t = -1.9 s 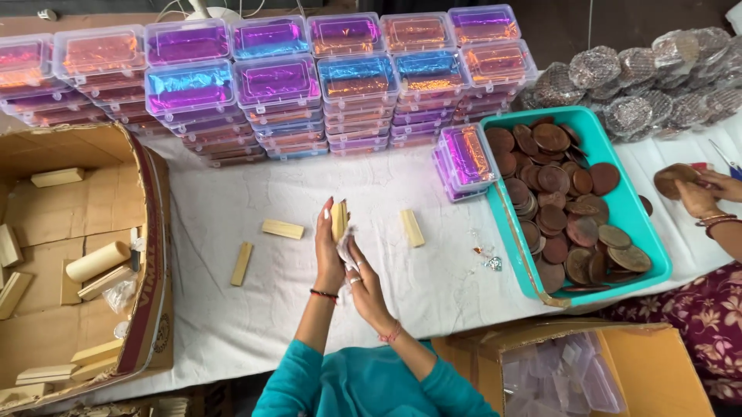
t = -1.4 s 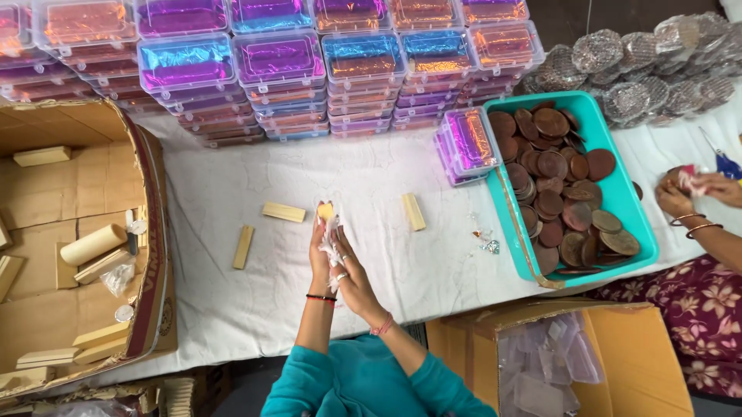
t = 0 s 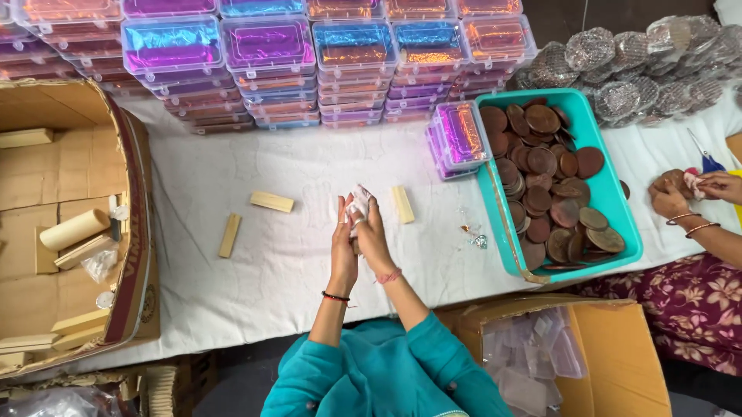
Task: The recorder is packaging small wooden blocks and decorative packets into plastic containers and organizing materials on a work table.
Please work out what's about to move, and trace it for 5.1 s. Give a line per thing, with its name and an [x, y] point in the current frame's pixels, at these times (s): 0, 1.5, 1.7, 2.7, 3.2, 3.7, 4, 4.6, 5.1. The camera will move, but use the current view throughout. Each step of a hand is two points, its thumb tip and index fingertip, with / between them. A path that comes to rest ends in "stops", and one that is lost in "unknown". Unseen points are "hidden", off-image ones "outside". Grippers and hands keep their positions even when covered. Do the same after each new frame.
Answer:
white wiping cloth: [358, 207] [328, 206] [333, 182] [349, 197] [341, 206] [332, 198] [356, 188] [363, 186] [352, 188]
pale wooden block: [351, 220] [335, 186] [336, 187] [341, 191] [333, 188] [334, 185] [353, 213] [356, 213] [347, 209]
left hand: [349, 217]/[350, 198] [314, 194]/[339, 212] [328, 194]/[343, 222] [335, 198]/[343, 218] [328, 200]/[334, 219] [334, 199]/[337, 219] [347, 202]/[350, 226] [343, 198]/[354, 226] [336, 190]/[338, 177]
right hand: [356, 211]/[362, 189] [336, 219]/[321, 185] [337, 193]/[328, 168] [351, 221]/[359, 193] [350, 227]/[346, 204] [340, 210]/[344, 182] [363, 179]/[356, 166] [392, 177]/[359, 174] [353, 196]/[354, 176]

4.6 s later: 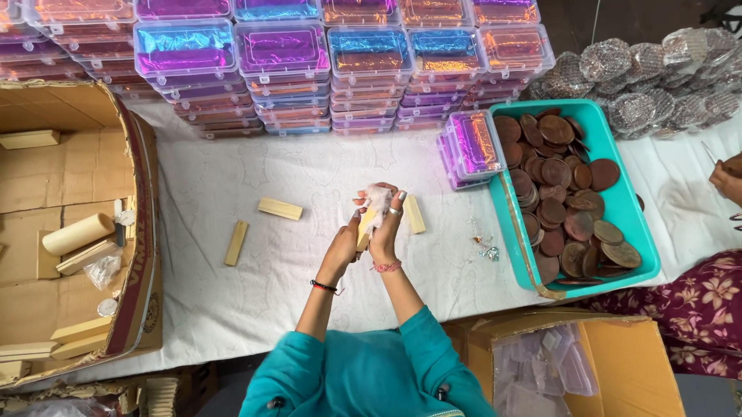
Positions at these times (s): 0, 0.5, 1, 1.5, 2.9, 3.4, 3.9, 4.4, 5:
white wiping cloth: [376, 203] [362, 204] [345, 215] [347, 203] [340, 231] [341, 212] [343, 213] [345, 221] [321, 220]
pale wooden block: [366, 228] [357, 225] [347, 221] [352, 229] hidden hidden hidden [334, 210] [336, 213]
left hand: [354, 213]/[364, 242] [348, 206]/[348, 193] [337, 208]/[353, 198] [336, 210]/[353, 196] [340, 215]/[348, 196] [344, 212]/[357, 197] [345, 217]/[355, 204] [332, 210]/[344, 196] [328, 205]/[338, 190]
right hand: [406, 194]/[371, 190] [364, 212]/[365, 191] [347, 207]/[343, 181] [356, 205]/[361, 172] [342, 220]/[343, 191] [348, 214]/[357, 182] [353, 215]/[359, 184] [349, 233]/[345, 213] [331, 227]/[327, 202]

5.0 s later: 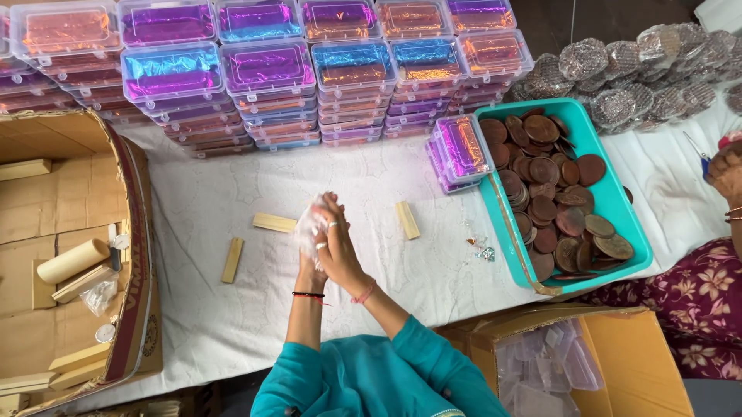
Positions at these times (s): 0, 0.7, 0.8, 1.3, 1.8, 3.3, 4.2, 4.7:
white wiping cloth: [310, 229] [339, 247] [341, 247] [361, 218] [396, 220] [363, 254] [414, 232] [370, 223]
pale wooden block: [325, 221] [327, 225] [333, 227] [337, 241] [321, 240] [334, 240] [400, 219] [402, 222]
pale wooden block: [407, 220] [407, 220] [407, 220] [407, 220] [406, 216] [341, 237] [406, 216] [408, 219]
pale wooden block: [275, 222] [275, 222] [275, 222] [275, 222] [275, 222] [275, 222] [278, 228] [329, 219]
left hand: [317, 214]/[326, 198] [313, 218]/[338, 221] [319, 218]/[341, 226] [327, 222]/[346, 236] [320, 222]/[331, 227] [325, 224]/[336, 219] [276, 243]/[283, 208] [330, 216]/[323, 197]
right hand: [320, 235]/[315, 211] [338, 253]/[344, 246] [340, 244]/[346, 235] [357, 222]/[352, 227] [389, 232]/[401, 207] [350, 253]/[356, 238] [404, 232]/[413, 220] [363, 221]/[373, 204]

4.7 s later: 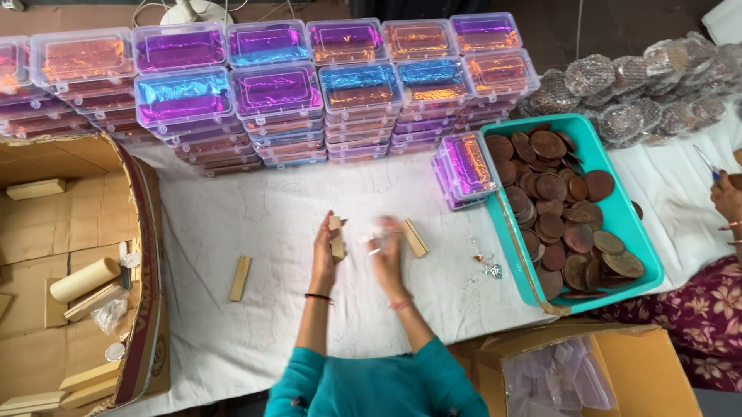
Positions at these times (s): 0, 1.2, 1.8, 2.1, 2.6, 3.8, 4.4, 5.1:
white wiping cloth: [377, 241] [350, 238] [335, 257] [323, 266] [331, 264] [340, 265] [338, 277] [356, 249]
pale wooden block: [336, 236] [340, 251] [341, 236] [324, 236] [324, 239] [328, 237] [336, 246] [350, 234]
left hand: [338, 233]/[331, 213] [329, 239]/[332, 219] [329, 240]/[336, 221] [321, 238]/[332, 222] [318, 238]/[319, 216] [323, 235]/[326, 221] [327, 240]/[335, 222] [343, 233]/[357, 220]
right hand: [370, 238]/[380, 222] [362, 259]/[351, 230] [350, 277]/[331, 250] [342, 284]/[324, 262] [345, 274]/[333, 251] [349, 273]/[339, 252] [353, 274]/[337, 252] [366, 240]/[363, 220]

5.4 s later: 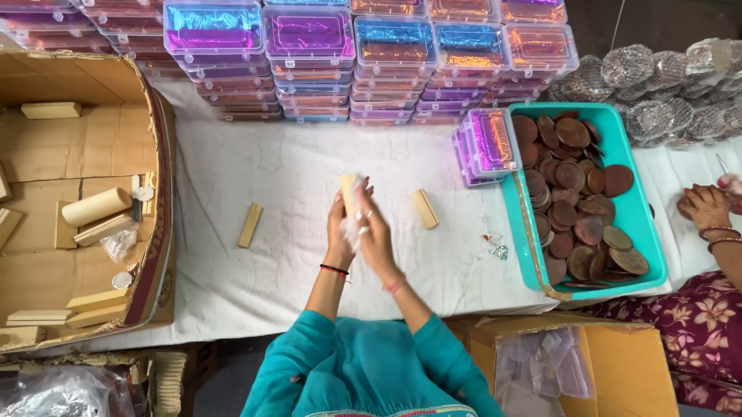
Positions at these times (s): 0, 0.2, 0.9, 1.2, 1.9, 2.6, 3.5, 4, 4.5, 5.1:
white wiping cloth: [354, 218] [352, 205] [352, 217] [362, 211] [360, 224] [369, 202] [369, 205] [354, 231] [373, 219] [376, 219]
pale wooden block: [349, 195] [342, 195] [351, 199] [358, 194] [355, 199] [363, 215] [365, 229] [344, 212] [370, 198] [386, 201]
pale wooden block: [249, 226] [249, 226] [249, 226] [249, 226] [249, 226] [249, 226] [249, 226] [249, 226] [249, 226] [266, 234]
left hand: [343, 198]/[350, 181] [337, 193]/[338, 176] [342, 195]/[349, 176] [358, 195]/[358, 175] [349, 195]/[350, 175] [362, 199]/[368, 183] [361, 209]/[377, 207] [334, 208]/[345, 194] [339, 205]/[324, 190] [298, 208]/[277, 188]
right hand: [362, 217]/[360, 189] [363, 227]/[351, 198] [356, 233]/[359, 204] [365, 220]/[368, 193] [371, 235]/[369, 212] [375, 205]/[380, 176] [371, 209]/[365, 194] [357, 234]/[356, 222] [377, 221]/[385, 203] [381, 223]/[376, 204]

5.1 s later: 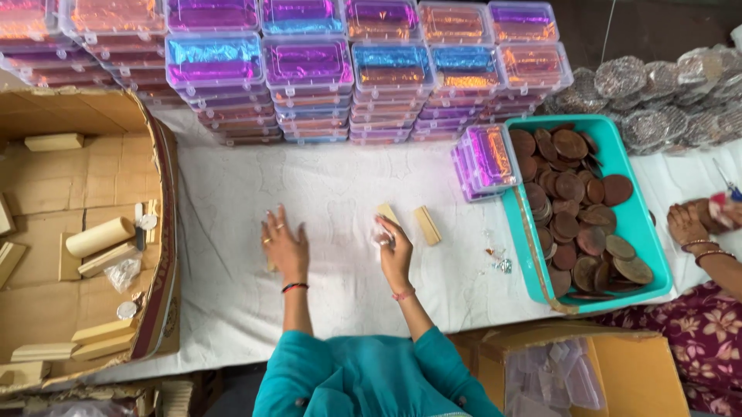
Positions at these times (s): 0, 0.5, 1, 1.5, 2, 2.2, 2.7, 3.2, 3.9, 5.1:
white wiping cloth: [379, 235] [373, 254] [343, 238] [344, 238] [341, 232] [352, 218] [350, 214] [370, 207] [401, 206] [365, 247]
pale wooden block: [270, 255] [285, 233] [347, 206] [349, 210] [342, 211] [347, 216] [359, 228] [371, 239] [384, 236] [353, 218]
left hand: [301, 225]/[279, 206] [290, 237]/[275, 216] [323, 208]/[342, 192] [333, 210]/[329, 190] [299, 212]/[342, 196] [317, 208]/[358, 208] [308, 209]/[351, 200] [359, 213]/[358, 214] [375, 223]/[377, 253] [346, 217]/[330, 196]
right hand: [384, 239]/[378, 220] [383, 241]/[377, 226] [341, 249]/[337, 214] [353, 259]/[335, 222] [336, 259]/[322, 230] [354, 219]/[351, 184] [352, 226]/[351, 190] [381, 198]/[379, 196] [415, 196]/[400, 200] [367, 246]/[364, 233]

